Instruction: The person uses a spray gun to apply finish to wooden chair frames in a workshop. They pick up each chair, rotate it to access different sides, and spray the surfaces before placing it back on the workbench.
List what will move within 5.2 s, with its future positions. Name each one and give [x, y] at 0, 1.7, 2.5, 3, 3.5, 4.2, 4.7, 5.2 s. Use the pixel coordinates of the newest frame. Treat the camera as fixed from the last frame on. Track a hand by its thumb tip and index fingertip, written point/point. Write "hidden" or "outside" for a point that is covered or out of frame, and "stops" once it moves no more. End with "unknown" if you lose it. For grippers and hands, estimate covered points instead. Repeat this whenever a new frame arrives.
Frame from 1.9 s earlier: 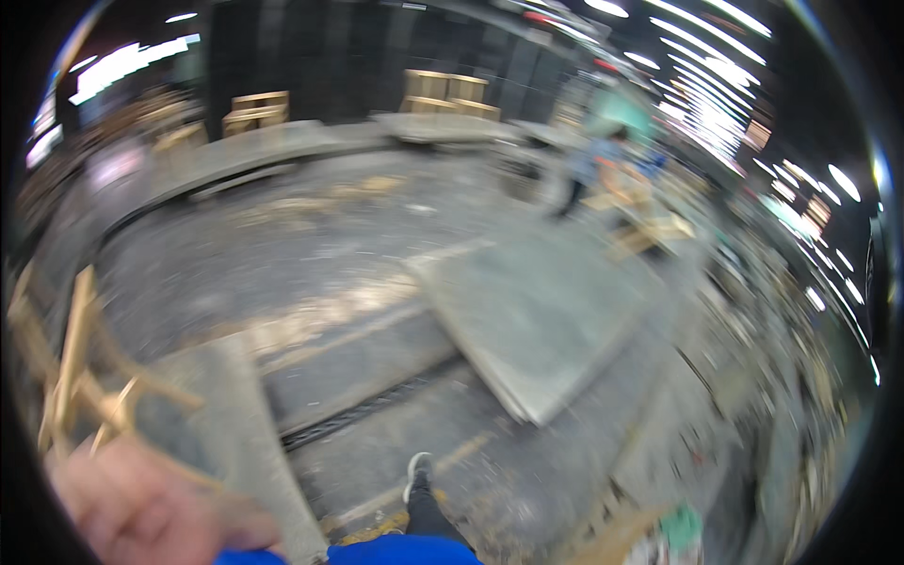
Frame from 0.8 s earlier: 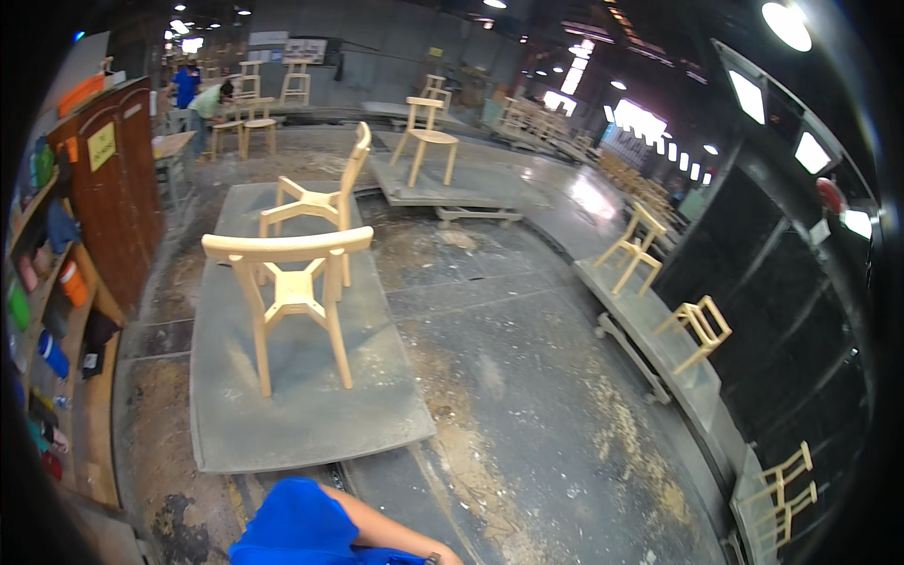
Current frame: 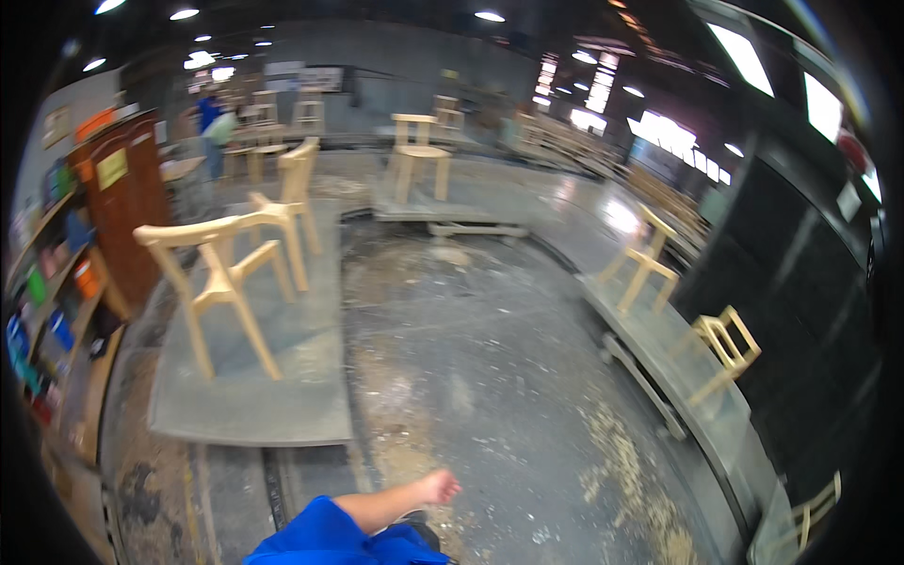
left hand: [453, 478]/[457, 484] outside unknown

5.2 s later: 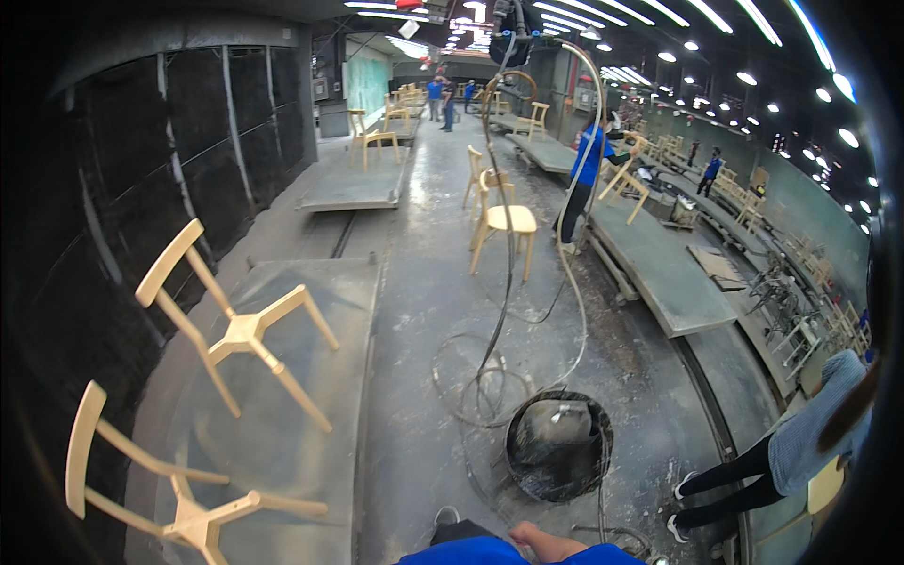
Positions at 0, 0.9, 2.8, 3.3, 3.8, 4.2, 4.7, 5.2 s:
metal spray gun with hose: hidden hidden hidden hidden [490, 73] [500, 110] [496, 272] [412, 348]
left hand: [381, 553]/[380, 559] [384, 378]/[379, 387] unknown
right hand: [506, 531]/[512, 536] [472, 425]/[475, 423] [381, 361]/[380, 359] [379, 336]/[380, 332] [406, 329]/[406, 334] [455, 249]/[454, 264] [413, 251]/[423, 260] [359, 236]/[371, 248]

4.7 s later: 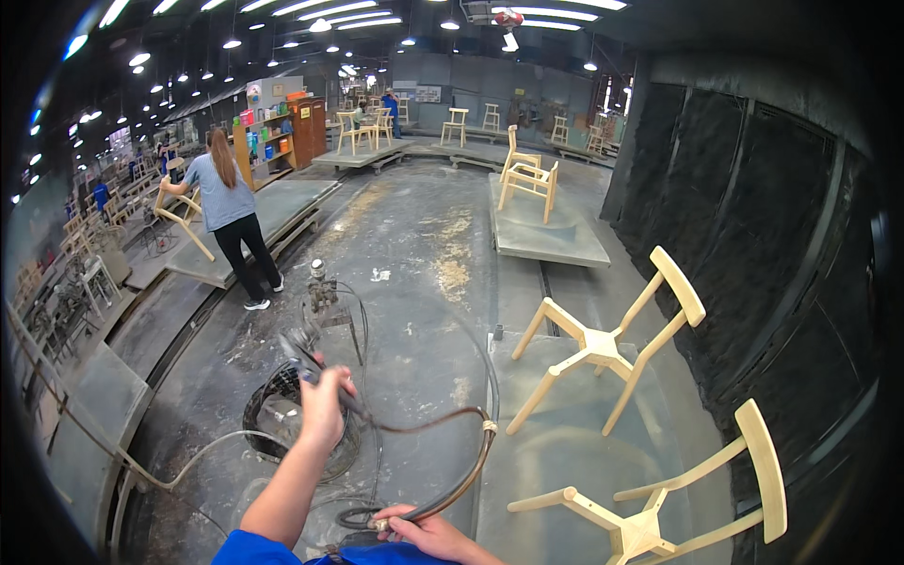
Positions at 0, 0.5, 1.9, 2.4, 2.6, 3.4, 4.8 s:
metal spray gun with hose: [308, 362] [412, 465] outside outside outside outside outside
left hand: [338, 369]/[322, 356] [435, 477]/[432, 474] [536, 554]/outside [594, 546]/outside [605, 556]/outside outside [599, 514]/[588, 518]
right hand: [389, 517]/[374, 513] [491, 524]/[464, 512] outside outside outside outside outside

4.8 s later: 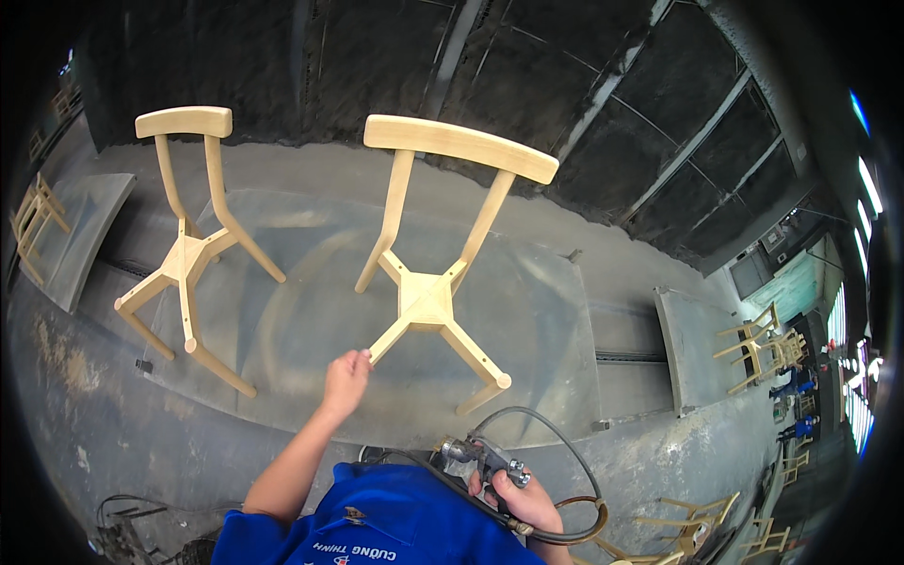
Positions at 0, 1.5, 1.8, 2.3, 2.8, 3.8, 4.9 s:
light wooden chair frame: [425, 298] [417, 235] [419, 234] [420, 236] [423, 237] [418, 247] [427, 224]
metal spray gun with hose: [487, 462] [601, 529] [613, 536] [591, 535] [575, 550] [668, 440] [634, 478]
left hand: [366, 353]/[366, 362] [390, 248]/[375, 249] [390, 243]/[376, 244] [394, 243]/[379, 243] [392, 246]/[386, 236] [362, 267]/[342, 265] [367, 236]/[365, 230]
right hand: [494, 470]/[475, 486] [607, 543]/[617, 525] [617, 550]/[617, 531] outside/[610, 524] outside/[561, 550] [691, 433]/[656, 439] [657, 482]/[625, 488]

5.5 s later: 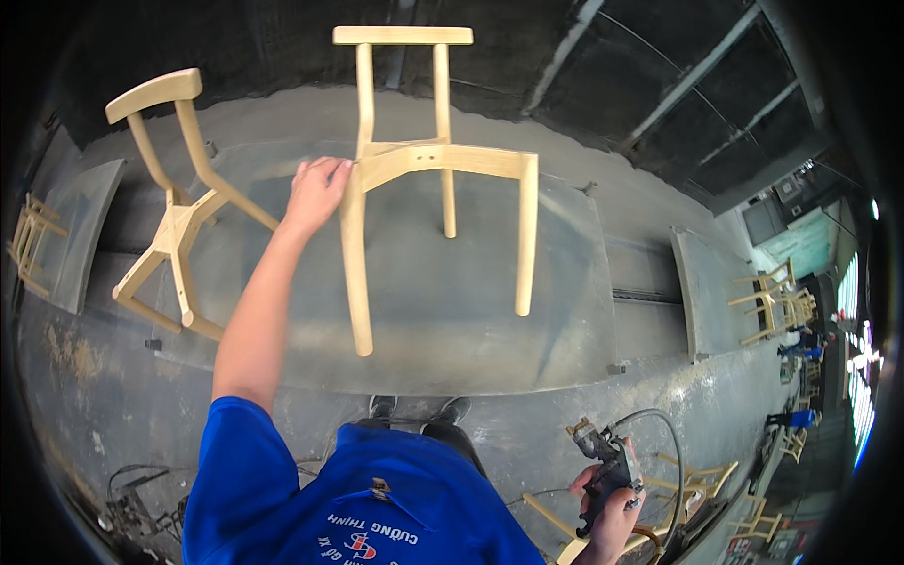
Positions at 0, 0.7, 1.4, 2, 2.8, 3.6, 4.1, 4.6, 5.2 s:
light wooden chair frame: [410, 153] [422, 155] [432, 193] [388, 224] [447, 272] [440, 225] [439, 227] [442, 227] [463, 226]
metal spray gun with hose: [607, 460] [597, 485] [613, 487] [629, 463] [620, 464] [637, 338] [622, 342] [620, 347] [673, 452]
left hand: [347, 167]/[345, 166] [348, 174]/[335, 182] [404, 238]/[398, 251] [412, 296]/[408, 308] [324, 231]/[316, 235] [335, 117]/[331, 132] [338, 117]/[333, 134] [341, 119]/[335, 130] [367, 110]/[358, 122]
right hand: [637, 489]/[628, 440] [606, 491]/[612, 471] [625, 515]/[634, 472] [645, 482]/[624, 462] [633, 472]/[613, 455] [646, 345]/[627, 338] [628, 343]/[611, 353] [623, 345]/[608, 356] [693, 461]/[656, 453]

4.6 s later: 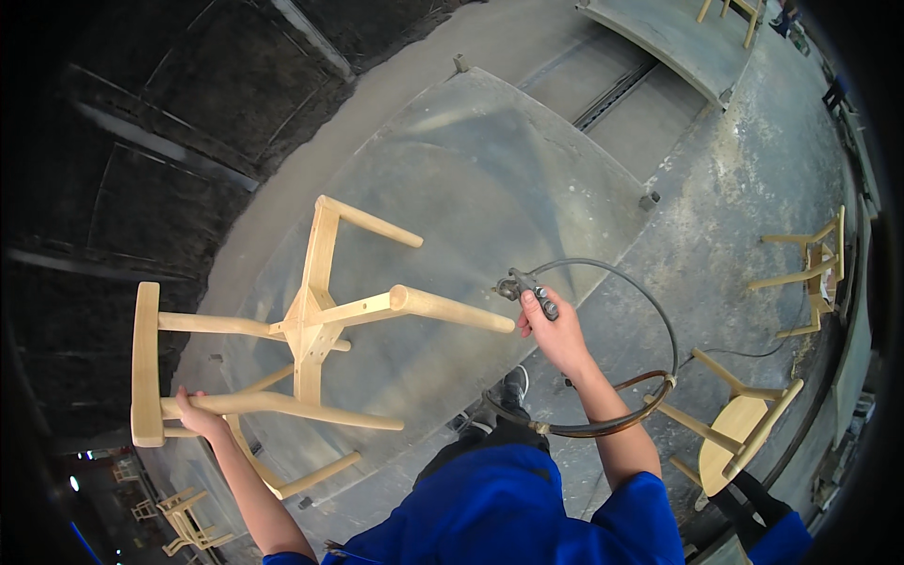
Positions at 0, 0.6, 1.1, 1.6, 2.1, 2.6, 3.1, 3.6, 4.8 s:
light wooden chair frame: [308, 325] [310, 316] [307, 324] [280, 369] [267, 361] [260, 375] [274, 362] [264, 372] [256, 409]
metal spray gun with hose: [528, 291] [644, 464] [624, 516] [599, 546] outside outside [550, 540] [579, 560] outside
left hand: [180, 388]/[188, 389] [182, 360]/[190, 364] [184, 349]/[187, 351] [117, 373]/[110, 364] [125, 331]/[123, 312] [133, 366]/[133, 351] [138, 375]/[137, 358] [140, 374]/[142, 356] [170, 411]/[170, 394]
right hand: [526, 292]/[525, 311] [684, 478]/[621, 465] [651, 518]/[625, 504] [619, 557]/[595, 537] outside outside [562, 555]/[555, 535] outside outside

